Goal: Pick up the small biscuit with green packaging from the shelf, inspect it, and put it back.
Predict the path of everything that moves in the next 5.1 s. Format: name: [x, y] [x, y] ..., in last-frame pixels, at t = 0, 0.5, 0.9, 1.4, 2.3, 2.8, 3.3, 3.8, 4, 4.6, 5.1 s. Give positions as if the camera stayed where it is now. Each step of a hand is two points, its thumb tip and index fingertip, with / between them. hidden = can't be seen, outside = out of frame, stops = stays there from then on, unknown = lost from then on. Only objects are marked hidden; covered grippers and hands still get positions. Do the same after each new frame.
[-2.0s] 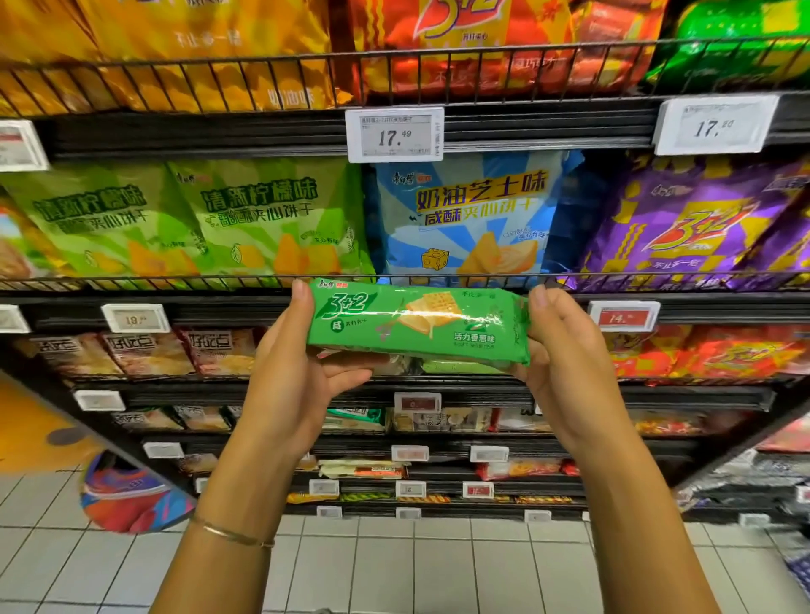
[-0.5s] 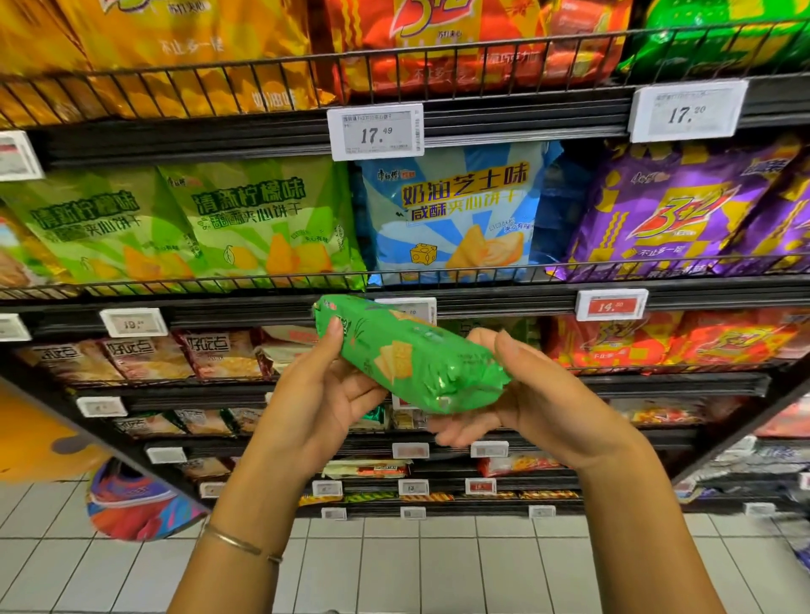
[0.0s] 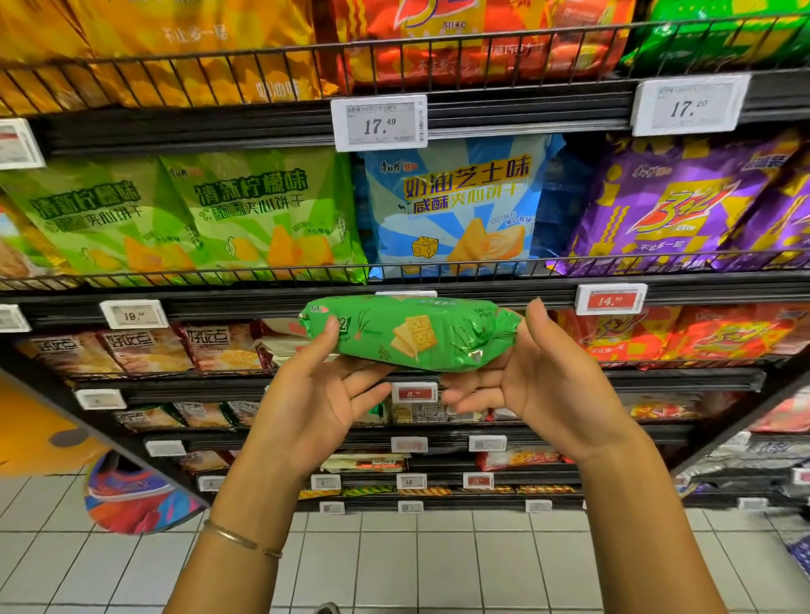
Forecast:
small green 3+2 biscuit pack: [409, 333] [412, 315] [442, 367] [407, 345] [451, 344] [456, 332] [448, 325] [433, 330] [436, 333] [487, 374] [453, 336]
left hand: [337, 323]/[369, 318] [426, 353]/[393, 278] [445, 408]/[436, 345] [348, 338]/[370, 328] [413, 373]/[454, 390] [404, 376]/[412, 359] [408, 385]/[384, 327] [436, 364]/[378, 291] [460, 371]/[402, 291] [460, 401]/[478, 340] [444, 378]/[400, 279]
right hand: [527, 297]/[442, 325] [460, 332]/[445, 341] [472, 322]/[457, 302] [491, 335]/[451, 332] [477, 312]/[464, 290] [521, 293]/[514, 302] [533, 297]/[509, 277] [502, 321]/[462, 322] [489, 327]/[442, 333] [496, 348]/[475, 342] [529, 320]/[487, 312]

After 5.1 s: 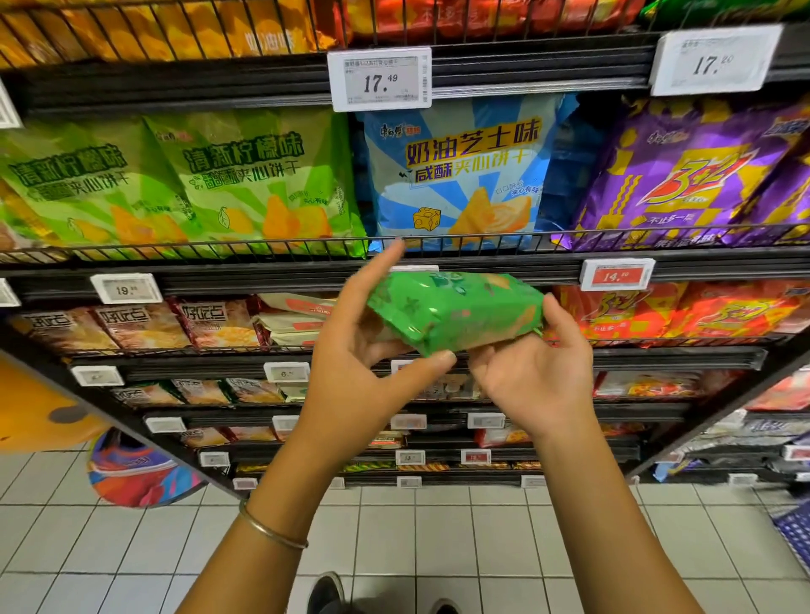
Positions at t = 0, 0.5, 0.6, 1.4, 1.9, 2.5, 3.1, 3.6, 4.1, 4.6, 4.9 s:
small green 3+2 biscuit pack: [456, 310] [466, 300] [462, 310] [459, 315] [425, 310] [432, 353] [453, 323] [463, 339] [451, 340] [443, 338] [427, 341]
left hand: [447, 351]/[401, 248] [382, 319]/[421, 339] [384, 327]/[436, 357] [437, 396]/[409, 344] [435, 355]/[367, 267] [429, 372]/[425, 299] [413, 362]/[425, 357] [458, 413]/[420, 348] [428, 364]/[460, 360] [406, 338]/[500, 359] [396, 330]/[479, 347]
right hand: [534, 293]/[490, 287] [541, 273]/[508, 257] [537, 269]/[509, 257] [484, 296]/[478, 258] [473, 307]/[441, 301] [458, 308]/[416, 312] [466, 330]/[461, 288] [483, 311]/[462, 283] [503, 299]/[472, 276] [492, 295]/[450, 306] [473, 309]/[448, 292]

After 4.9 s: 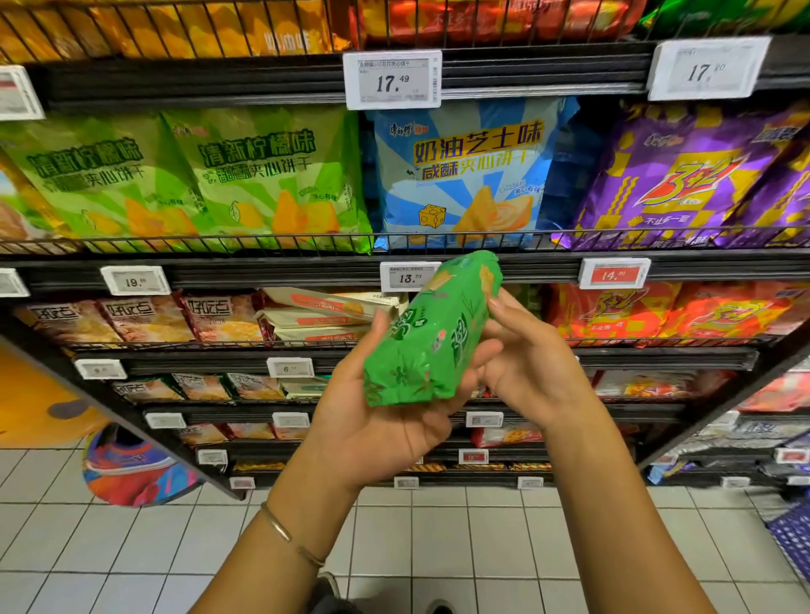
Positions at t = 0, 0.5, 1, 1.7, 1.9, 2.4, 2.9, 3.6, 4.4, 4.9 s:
small green 3+2 biscuit pack: [434, 330] [435, 323] [439, 312] [414, 319] [408, 304] [393, 314] [379, 318] [383, 322] [392, 331] [405, 307]
left hand: [407, 316]/[484, 336] [329, 296]/[441, 320] [370, 326]/[406, 320] [384, 370]/[368, 318] [388, 349]/[360, 297] [385, 320]/[352, 280] [359, 320]/[323, 298] [348, 337]/[352, 318] [352, 341]/[373, 328] [331, 307]/[353, 296]
right hand: [478, 301]/[453, 286] [485, 310]/[478, 277] [511, 300]/[504, 264] [481, 331]/[474, 287] [471, 318]/[448, 313] [449, 319]/[397, 355] [482, 299]/[427, 328] [482, 307]/[469, 293] [451, 318]/[465, 300] [499, 301]/[490, 291]

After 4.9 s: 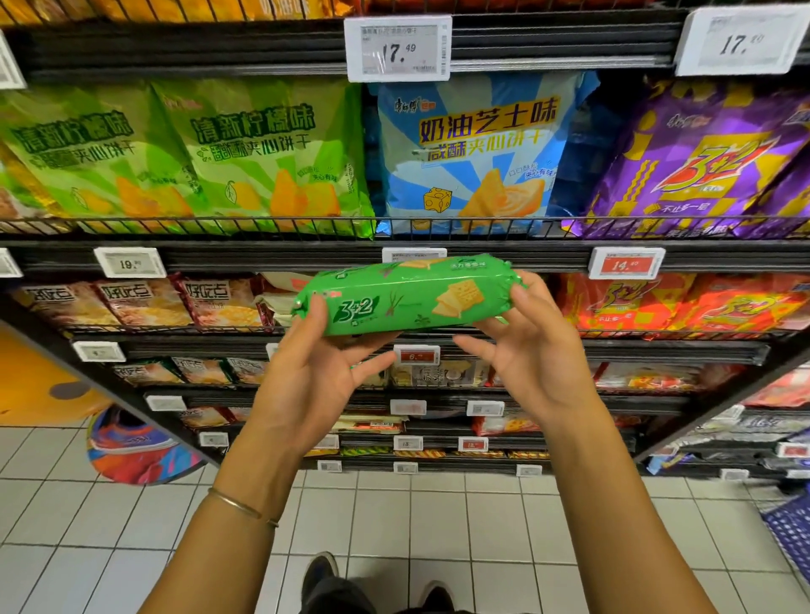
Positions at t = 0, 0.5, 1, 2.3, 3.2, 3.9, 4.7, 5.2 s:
small green 3+2 biscuit pack: [408, 295] [421, 283] [379, 217] hidden hidden hidden hidden hidden
small green 3+2 biscuit pack: hidden hidden hidden hidden hidden hidden [637, 104] [597, 251]
left hand: [329, 294]/[353, 282] [346, 254]/[347, 203] [263, 150]/[279, 102] unknown
right hand: [506, 290]/[496, 280] [480, 303]/[464, 273] [446, 260]/[439, 236] unknown

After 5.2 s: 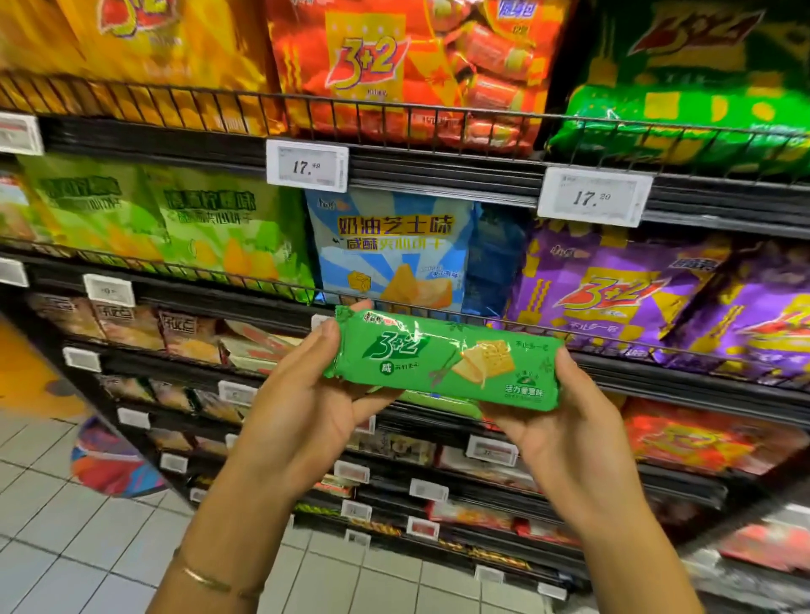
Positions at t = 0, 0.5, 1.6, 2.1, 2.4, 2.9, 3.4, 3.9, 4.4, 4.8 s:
small green 3+2 biscuit pack: [445, 358] [440, 387] [462, 389] [452, 378] [448, 373] [452, 395] [443, 399] [486, 439] [432, 430] [446, 421]
left hand: [339, 329]/[373, 313] [347, 352]/[373, 350] [384, 418]/[400, 357] [376, 364]/[385, 347] [370, 357]/[383, 345] [366, 357]/[403, 372] [401, 428]/[386, 380] [492, 478]/[468, 381] [433, 410]/[419, 380] [403, 400]/[454, 425]
right hand: [552, 354]/[509, 341] [521, 368]/[510, 370] [560, 376]/[514, 367] [563, 387]/[487, 384] [533, 406]/[491, 372] [548, 370]/[486, 381] [506, 427]/[513, 367] [444, 487]/[435, 449] [456, 490]/[440, 443] [474, 465]/[462, 417]

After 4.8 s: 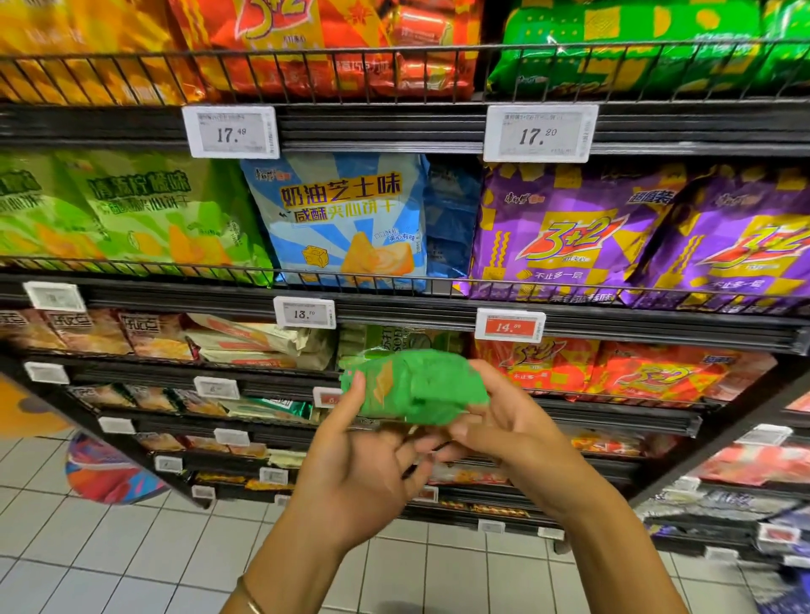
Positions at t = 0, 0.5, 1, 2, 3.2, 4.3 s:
small green 3+2 biscuit pack: [415, 386] [443, 363] [443, 383] [417, 383] [419, 361] [415, 347]
left hand: [369, 371]/[426, 390] [437, 407]/[458, 405] [437, 411]/[476, 409] [400, 358]/[480, 394] [391, 401]/[378, 350] [364, 383]/[388, 365]
right hand: [445, 425]/[430, 380] [453, 400]/[458, 349] [488, 386]/[443, 357] [491, 355]/[432, 349] [478, 414]/[486, 350] [507, 346]/[473, 336]

